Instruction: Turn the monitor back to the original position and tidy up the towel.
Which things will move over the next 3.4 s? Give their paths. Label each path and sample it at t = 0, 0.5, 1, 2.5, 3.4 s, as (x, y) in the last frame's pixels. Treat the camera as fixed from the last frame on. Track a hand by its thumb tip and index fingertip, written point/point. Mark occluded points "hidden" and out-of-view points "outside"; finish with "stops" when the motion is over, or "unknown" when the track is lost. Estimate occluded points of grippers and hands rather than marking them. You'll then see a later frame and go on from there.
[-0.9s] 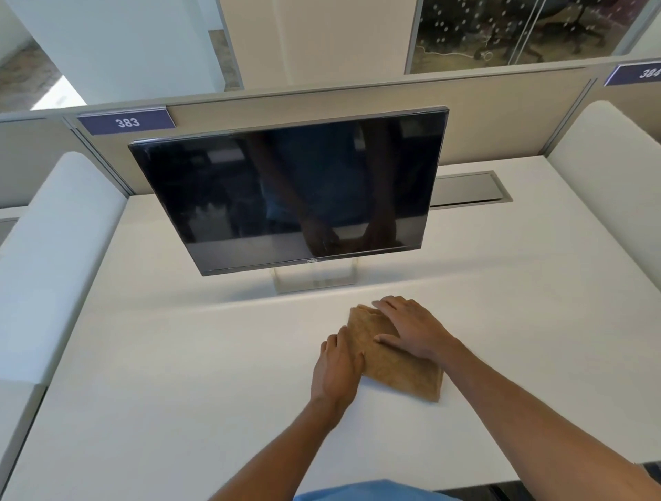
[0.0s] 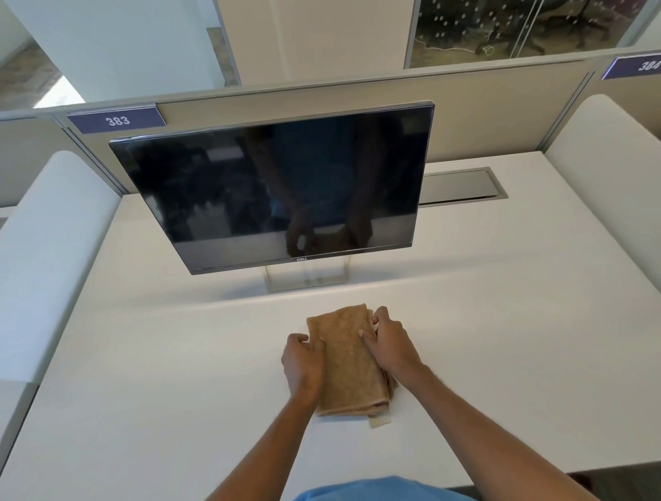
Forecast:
folded brown towel: (348, 361) (351, 366) (343, 363) (490, 303) (496, 304)
left hand: (316, 339)/(307, 339) (323, 364)/(316, 357) (324, 360)/(322, 360) (474, 314)/(464, 288) (436, 331)/(429, 301)
right hand: (360, 330)/(374, 325) (362, 352)/(382, 330) (353, 353)/(370, 345) (504, 300)/(503, 279) (472, 318)/(472, 298)

